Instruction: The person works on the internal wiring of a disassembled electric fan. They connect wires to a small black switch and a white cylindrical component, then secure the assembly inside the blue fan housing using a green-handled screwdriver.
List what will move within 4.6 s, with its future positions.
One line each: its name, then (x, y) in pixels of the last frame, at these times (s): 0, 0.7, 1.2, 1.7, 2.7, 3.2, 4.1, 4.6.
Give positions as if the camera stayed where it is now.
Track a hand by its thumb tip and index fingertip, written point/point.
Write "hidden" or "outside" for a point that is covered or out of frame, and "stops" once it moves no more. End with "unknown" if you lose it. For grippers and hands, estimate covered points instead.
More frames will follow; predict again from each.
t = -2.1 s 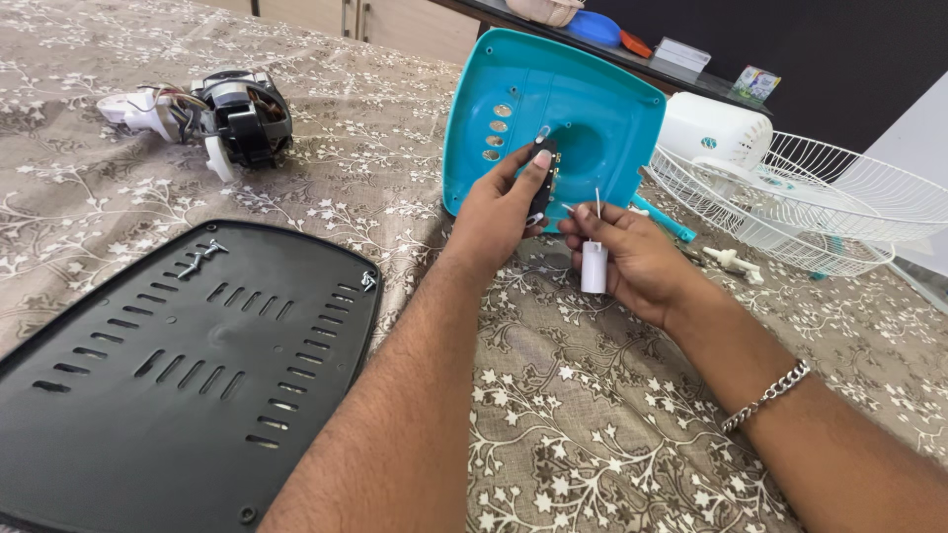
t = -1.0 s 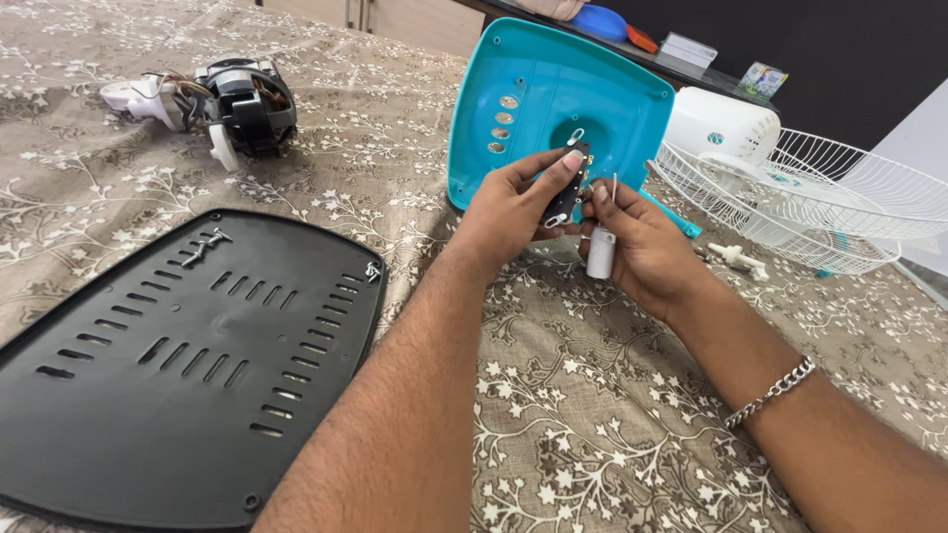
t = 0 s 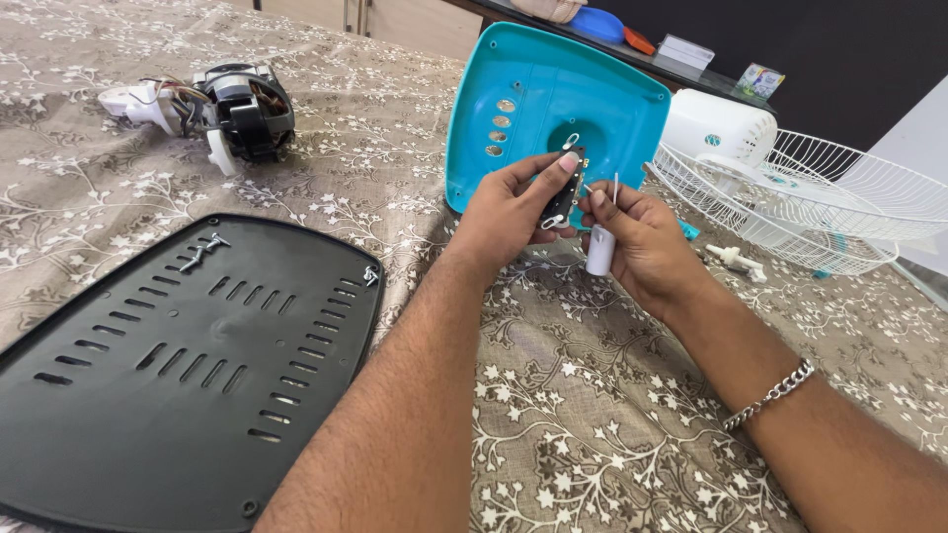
white cylindrical capacitor: (600, 250) (596, 267) (602, 272) (601, 270) (604, 267) (609, 263) (608, 263) (616, 264)
left hand: (565, 163)/(573, 162) (578, 180)/(568, 161) (582, 194)/(576, 168) (581, 192)/(575, 166) (579, 195)/(570, 167) (593, 209)/(575, 166) (591, 204)/(579, 158) (587, 203)/(565, 182)
right hand: (603, 195)/(590, 199) (599, 195)/(590, 202) (601, 191)/(579, 215) (602, 194)/(590, 213) (597, 194)/(584, 209) (604, 201)/(593, 216) (605, 201)/(591, 210) (591, 213)/(580, 225)

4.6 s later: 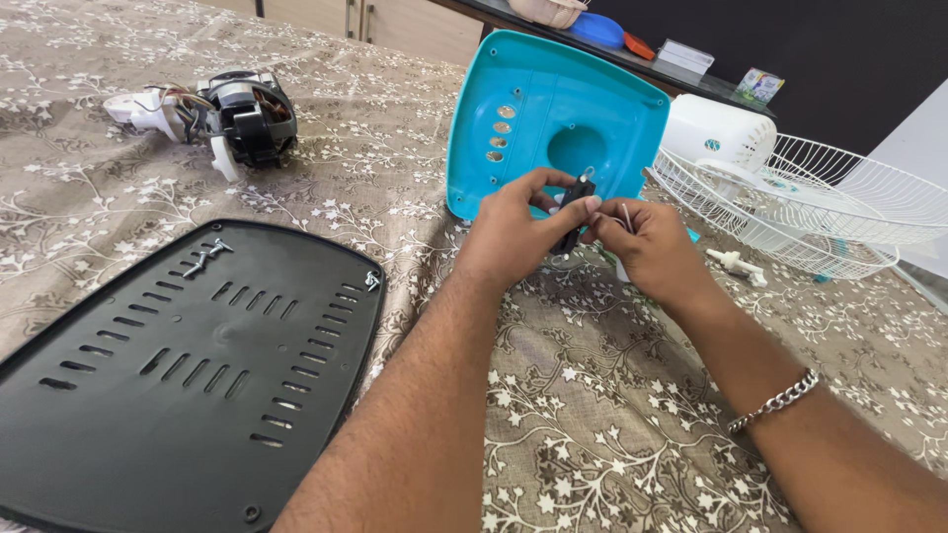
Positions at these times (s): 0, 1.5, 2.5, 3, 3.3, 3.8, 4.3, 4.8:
left hand: (592, 208)/(570, 187) (587, 201)/(562, 182) (579, 185)/(561, 180) stops
right hand: (595, 219)/(585, 230) (589, 224)/(583, 220) (606, 201)/(582, 207) (599, 203)/(582, 214) (598, 203)/(573, 207) stops

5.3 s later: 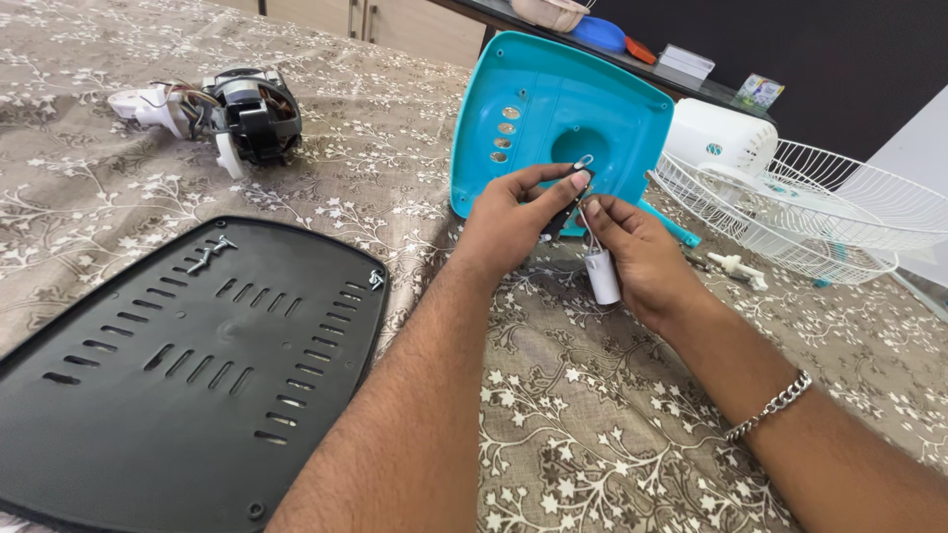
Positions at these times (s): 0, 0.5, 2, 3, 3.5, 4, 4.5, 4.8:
black switch block: (567, 204) (565, 203) (560, 227) (563, 201) stops
left hand: (579, 183)/(574, 177) (580, 183)/(575, 171) (547, 200)/(544, 192) (556, 189)/(552, 166) (556, 188)/(556, 171) (559, 187)/(563, 178) stops

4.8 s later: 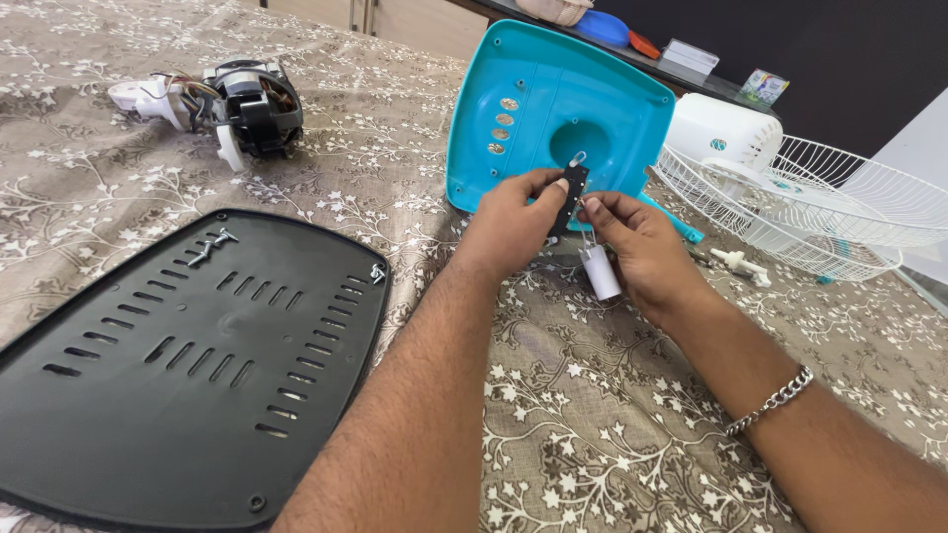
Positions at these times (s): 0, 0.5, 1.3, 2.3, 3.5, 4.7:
left hand: (562, 184)/(562, 173) (569, 197)/(565, 179) (576, 198)/(574, 177) (563, 191)/(557, 177) stops

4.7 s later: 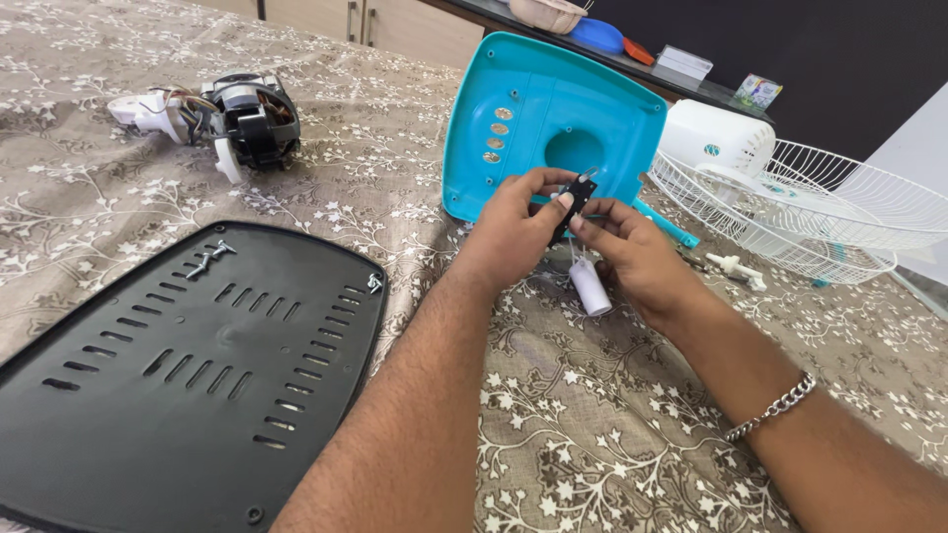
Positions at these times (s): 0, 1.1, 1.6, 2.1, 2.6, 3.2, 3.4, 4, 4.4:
black switch block: (572, 209) (578, 204) (585, 198) (554, 160) (551, 159) (543, 159) stops
white cylindrical capacitor: (590, 289) (603, 285) (595, 276) (581, 238) (579, 240) (547, 240) stops
teal fan base housing: (554, 133) (554, 133) (564, 143) (595, 159) stops
left hand: (568, 200)/(569, 180) (475, 156)/(425, 127) (484, 123)/(464, 141) (526, 138)/(505, 143) (564, 171)/(509, 147) (547, 171)/(503, 148) (550, 176)/(509, 146) (547, 176)/(512, 144) (547, 173)/(517, 146)
right hand: (582, 223)/(576, 219) (594, 213)/(594, 200) (599, 205)/(595, 199) (570, 163)/(562, 151) (567, 167)/(562, 161) (565, 172)/(579, 139) (563, 144)/(581, 105) (553, 141)/(568, 116) (554, 139)/(568, 115)

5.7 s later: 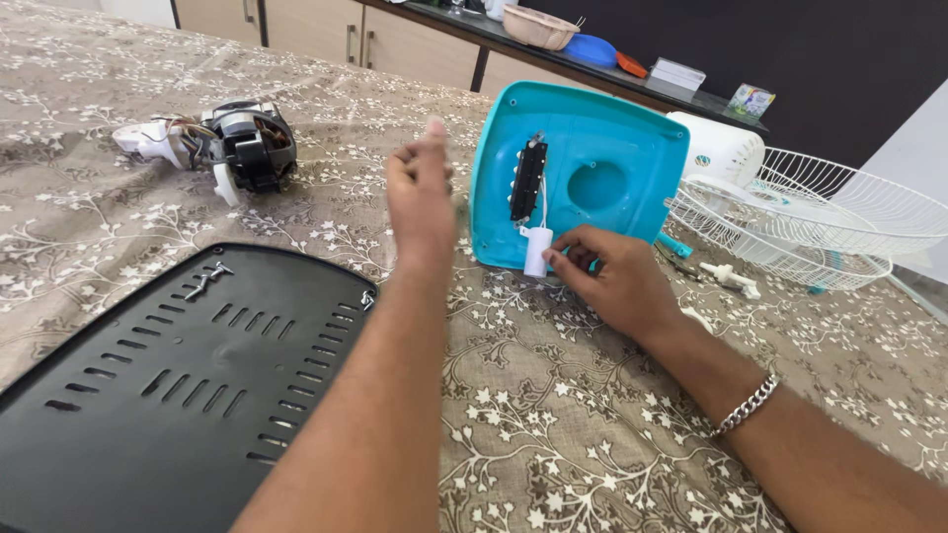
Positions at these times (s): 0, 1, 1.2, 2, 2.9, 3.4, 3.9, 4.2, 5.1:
small metal screw: hidden hidden hidden hidden (375, 289) (450, 274) (543, 277) (549, 270) (579, 229)
left hand: (438, 131)/(435, 153) (357, 266)/(349, 282) (360, 284)/(355, 284) (366, 278)/(340, 284) (365, 283)/(359, 288) (445, 268)/(454, 265) (537, 278)/(536, 271) (515, 272)/(501, 253) (528, 263)/(533, 230)
right hand: (551, 259)/(556, 250) (561, 265)/(569, 259) (560, 267)/(568, 261) (559, 271)/(565, 265) (555, 276)/(561, 269) (553, 271)/(550, 251) (551, 284)/(556, 268) (554, 283)/(563, 273) (585, 239)/(583, 235)

